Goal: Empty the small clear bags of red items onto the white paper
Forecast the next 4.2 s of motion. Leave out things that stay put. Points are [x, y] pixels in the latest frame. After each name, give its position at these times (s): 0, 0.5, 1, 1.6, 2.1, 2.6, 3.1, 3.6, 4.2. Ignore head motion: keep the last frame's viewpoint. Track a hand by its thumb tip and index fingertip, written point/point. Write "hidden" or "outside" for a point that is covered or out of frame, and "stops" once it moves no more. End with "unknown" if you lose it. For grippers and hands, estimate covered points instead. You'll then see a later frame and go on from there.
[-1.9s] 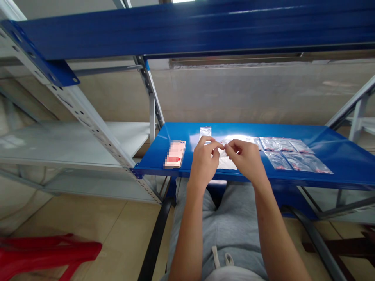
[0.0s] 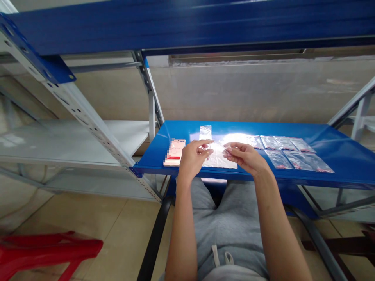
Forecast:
small clear zip bag: [219, 150] [219, 140] [213, 136] [209, 140] [209, 140] [210, 138] [215, 133] [222, 130] [211, 130]
left hand: [212, 150]/[214, 140] [191, 136]/[199, 134] [205, 139]/[209, 137] [203, 141]/[207, 141] [205, 140]/[207, 141] [205, 140]/[207, 140] [205, 135]/[208, 131] [209, 128]/[213, 135] [212, 134]/[210, 132]
right hand: [227, 149]/[226, 146] [224, 141]/[228, 140] [217, 137]/[216, 137] [210, 138]/[211, 138] [208, 137]/[211, 137] [209, 139]/[211, 136] [217, 133]/[218, 134] [224, 131]/[229, 132] [212, 137]/[216, 138]

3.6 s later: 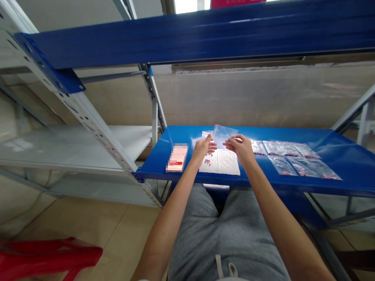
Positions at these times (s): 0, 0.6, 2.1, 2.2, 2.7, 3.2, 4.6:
small clear zip bag: [224, 137] [214, 136] [220, 143] [220, 142] [217, 145] [217, 146] [211, 134]
left hand: [211, 135]/[215, 142] [215, 140]/[212, 139] [214, 141]/[217, 133] [215, 143]/[218, 137] [222, 158]/[219, 142] [222, 157]/[216, 148] [208, 139]/[208, 135]
right hand: [227, 138]/[232, 139] [214, 144]/[219, 145] [226, 150]/[226, 142] [226, 150]/[224, 141] [221, 150]/[220, 143] [220, 149]/[217, 144] [214, 134]/[215, 136]

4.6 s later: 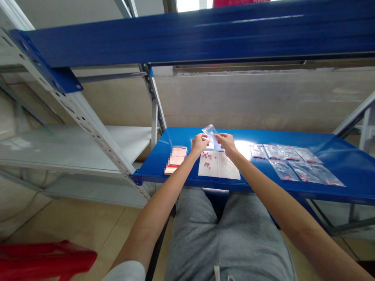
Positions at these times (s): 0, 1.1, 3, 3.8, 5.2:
small clear zip bag: [258, 151] [258, 151] [261, 148] [245, 154] [248, 162]
left hand: [209, 141]/[208, 137] [204, 135]/[203, 136] [257, 155]/[258, 154] [228, 150]/[226, 144] [241, 158]/[241, 161]
right hand: [215, 137]/[215, 139] [210, 140]/[212, 142] [272, 159]/[269, 159] [244, 160]/[240, 155] [242, 156]/[241, 159]

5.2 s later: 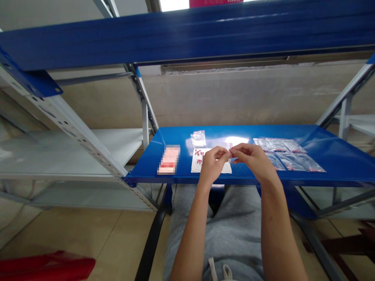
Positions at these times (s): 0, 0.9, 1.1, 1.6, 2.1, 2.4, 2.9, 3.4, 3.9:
small clear zip bag: [229, 155] [223, 154] [222, 156] [224, 158] [222, 156] [223, 151] [220, 155] stops
left hand: [230, 152]/[230, 155] [216, 151]/[218, 154] [216, 152]/[216, 154] [221, 154]/[226, 153] [214, 154]/[225, 149] [214, 151]/[220, 146] [212, 156]/[216, 149] stops
right hand: [230, 150]/[230, 154] [228, 152]/[229, 157] [230, 154]/[232, 160] [224, 152]/[227, 159] [227, 151]/[229, 157] [229, 147]/[229, 149] [226, 154]/[226, 153] [227, 151]/[227, 152] [223, 156]/[225, 151]

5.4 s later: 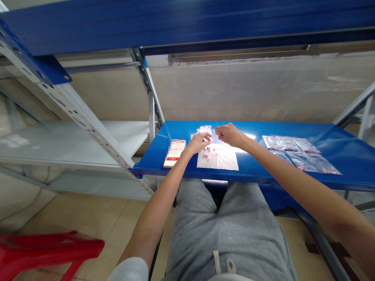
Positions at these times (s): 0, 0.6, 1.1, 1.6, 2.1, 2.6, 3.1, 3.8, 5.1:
small clear zip bag: [216, 137] [212, 140] [213, 142] [214, 144] [214, 144] [229, 131] [227, 139] [219, 146] [205, 132]
left hand: [208, 143]/[212, 139] [208, 144]/[212, 142] [209, 143]/[212, 144] [209, 143]/[213, 144] [210, 141]/[212, 142] [214, 136]/[214, 133] [218, 144]/[218, 139] [210, 151]/[209, 146] [203, 126]/[203, 124]
right hand: [222, 136]/[218, 138] [220, 139]/[215, 139] [216, 143]/[215, 139] [218, 150]/[219, 147] [217, 151]/[218, 149] [224, 141]/[225, 141] [237, 167]/[240, 167] [219, 199]/[218, 195] [214, 145]/[212, 144]

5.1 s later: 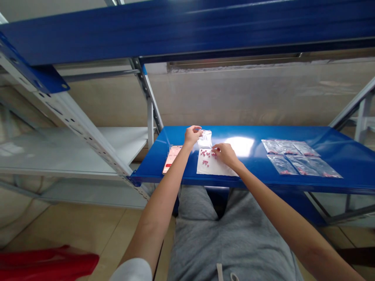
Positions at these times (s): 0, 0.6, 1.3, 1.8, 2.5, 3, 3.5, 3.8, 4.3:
small clear zip bag: [204, 137] [206, 136] [217, 140] stops
small clear zip bag: [282, 164] [282, 164] [282, 164] [282, 164] [272, 164] [257, 158] [232, 156] [227, 156] [230, 161]
left hand: [202, 131]/[202, 129] [205, 129]/[203, 128] [215, 134]/[219, 130] [251, 149]/[255, 146] [272, 167]/[277, 168] [248, 160]/[252, 156] [227, 154]/[227, 149] [223, 153]/[225, 153] [230, 155]/[233, 153]
right hand: [214, 150]/[212, 149] [209, 142]/[211, 141] [222, 142]/[223, 143] [269, 152]/[266, 152] [283, 165]/[283, 170] [256, 156]/[254, 152] [231, 157]/[229, 156] [229, 151]/[230, 149] [230, 146]/[230, 153]

